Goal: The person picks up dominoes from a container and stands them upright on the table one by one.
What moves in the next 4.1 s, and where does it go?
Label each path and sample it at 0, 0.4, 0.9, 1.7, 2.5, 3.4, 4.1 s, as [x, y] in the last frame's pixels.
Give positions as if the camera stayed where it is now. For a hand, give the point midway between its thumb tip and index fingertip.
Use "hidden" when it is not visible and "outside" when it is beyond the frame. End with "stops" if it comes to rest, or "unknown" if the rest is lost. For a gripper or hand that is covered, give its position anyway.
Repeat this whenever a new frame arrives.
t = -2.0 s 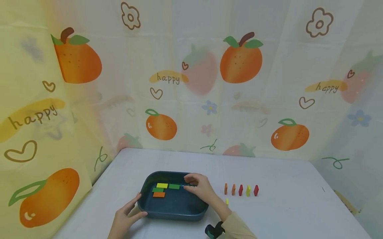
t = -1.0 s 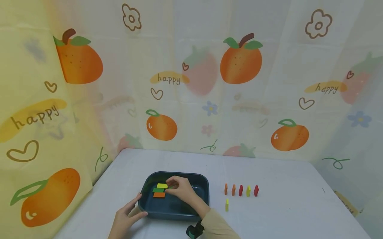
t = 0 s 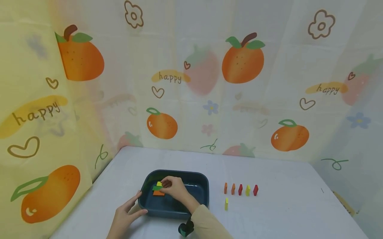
orange domino: [159, 193] [159, 193] [159, 193] [160, 191] [155, 191] [164, 191] [174, 191]
right hand: [157, 186] [158, 189] [157, 190] [159, 191] [154, 192] [161, 193] [170, 191]

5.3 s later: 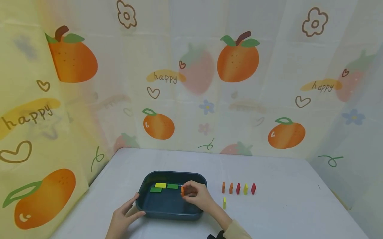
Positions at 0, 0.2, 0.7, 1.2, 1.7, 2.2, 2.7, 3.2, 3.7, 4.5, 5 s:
orange domino: [183, 191] [184, 191] [190, 192] [195, 195] [203, 194] [213, 194] [224, 193] [231, 194] [234, 200] [233, 203] [233, 203]
right hand: [179, 192] [180, 192] [186, 193] [191, 195] [199, 194] [208, 193] [220, 193] [227, 194] [229, 199] [228, 203] [228, 202]

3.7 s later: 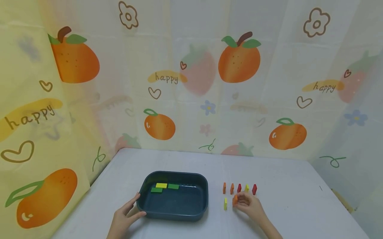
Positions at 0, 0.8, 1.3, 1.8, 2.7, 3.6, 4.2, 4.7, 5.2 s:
right hand: [230, 200] [229, 203] [229, 203] [229, 203] [231, 197] [224, 182] [210, 177] [195, 175] [183, 176]

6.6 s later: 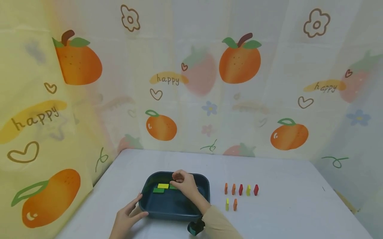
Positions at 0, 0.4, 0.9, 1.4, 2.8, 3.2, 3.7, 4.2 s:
right hand: [168, 179] [168, 179] [171, 181] [170, 184] [173, 190] [170, 191] stops

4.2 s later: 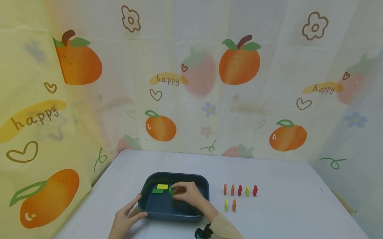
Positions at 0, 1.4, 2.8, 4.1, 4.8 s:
green domino: [172, 192] [182, 190] [195, 195] [212, 196] [229, 192]
right hand: [169, 191] [180, 189] [191, 194] [208, 195] [225, 193]

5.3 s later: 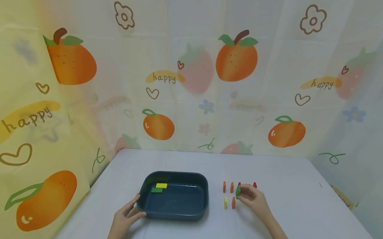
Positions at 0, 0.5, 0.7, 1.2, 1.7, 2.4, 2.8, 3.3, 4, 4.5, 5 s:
green domino: [238, 192] [243, 197] [243, 200] stops
right hand: [234, 192] [239, 197] [238, 199] [237, 202] [237, 202] [236, 202] [237, 195] [228, 184] [197, 179] [181, 173] [166, 172]

